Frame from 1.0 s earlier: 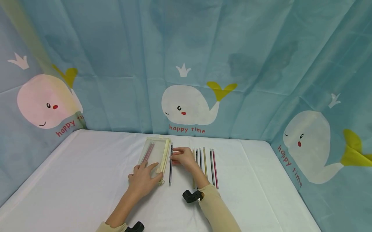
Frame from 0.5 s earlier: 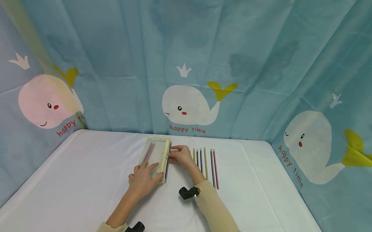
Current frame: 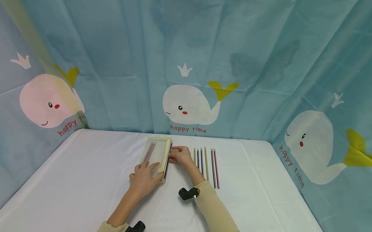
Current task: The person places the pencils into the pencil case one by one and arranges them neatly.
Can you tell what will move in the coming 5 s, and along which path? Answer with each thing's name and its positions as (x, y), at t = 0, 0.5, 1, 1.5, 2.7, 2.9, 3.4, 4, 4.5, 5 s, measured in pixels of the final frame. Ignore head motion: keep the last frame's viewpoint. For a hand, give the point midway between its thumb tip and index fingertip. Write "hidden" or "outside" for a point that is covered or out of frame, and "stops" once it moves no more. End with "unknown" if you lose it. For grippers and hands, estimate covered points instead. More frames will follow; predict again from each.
right hand: (165, 152) (165, 152) (163, 151) (160, 151) (171, 152) (175, 153) (184, 151) (189, 153) (187, 154) (184, 158)

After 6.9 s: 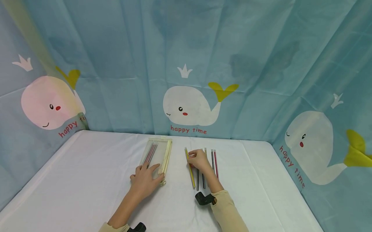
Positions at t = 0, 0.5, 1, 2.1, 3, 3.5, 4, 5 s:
yellow striped pencil: (190, 168) (190, 168) (189, 166) (182, 166) (175, 167) (173, 166) (171, 164) (167, 163)
right hand: (184, 159) (183, 158) (183, 156) (178, 154) (171, 157) (168, 156) (166, 154) (162, 152)

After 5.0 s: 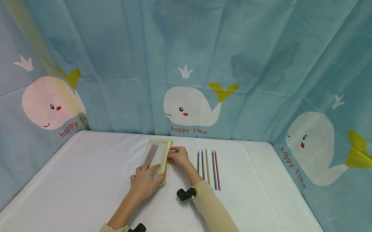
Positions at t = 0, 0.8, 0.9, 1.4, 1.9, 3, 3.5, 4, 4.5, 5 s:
right hand: (162, 153) (160, 153) (160, 153) (166, 154) (173, 154) (191, 152) (191, 153) (189, 155) (187, 159) (186, 162)

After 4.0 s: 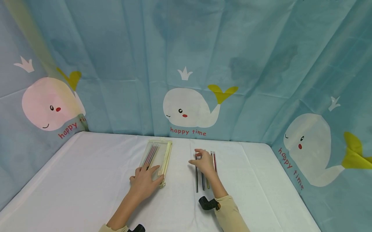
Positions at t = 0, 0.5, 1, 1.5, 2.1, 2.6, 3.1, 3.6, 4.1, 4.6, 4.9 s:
black striped pencil: (196, 172) (195, 173) (193, 173) (192, 172) (191, 172) (193, 171) (192, 171) (190, 170) (189, 169) (186, 169) (184, 169)
right hand: (188, 156) (186, 160) (185, 163) (186, 162) (187, 162) (188, 161) (187, 161) (185, 160) (184, 159) (182, 158) (180, 158)

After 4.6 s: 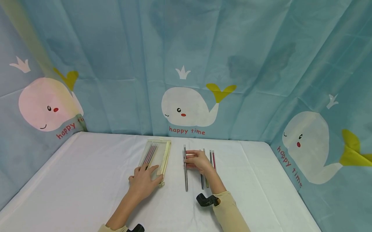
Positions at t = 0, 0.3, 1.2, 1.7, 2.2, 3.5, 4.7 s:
black striped pencil: (185, 168) (183, 169) (177, 170) (174, 168) (172, 166) (166, 163) hidden
right hand: (181, 158) (179, 158) (172, 159) (170, 157) (167, 155) (163, 153) (164, 153)

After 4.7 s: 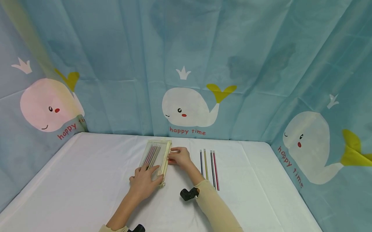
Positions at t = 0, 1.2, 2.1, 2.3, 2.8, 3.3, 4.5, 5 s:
right hand: (164, 153) (181, 153) (194, 150) (195, 150) (194, 153) (191, 159) stops

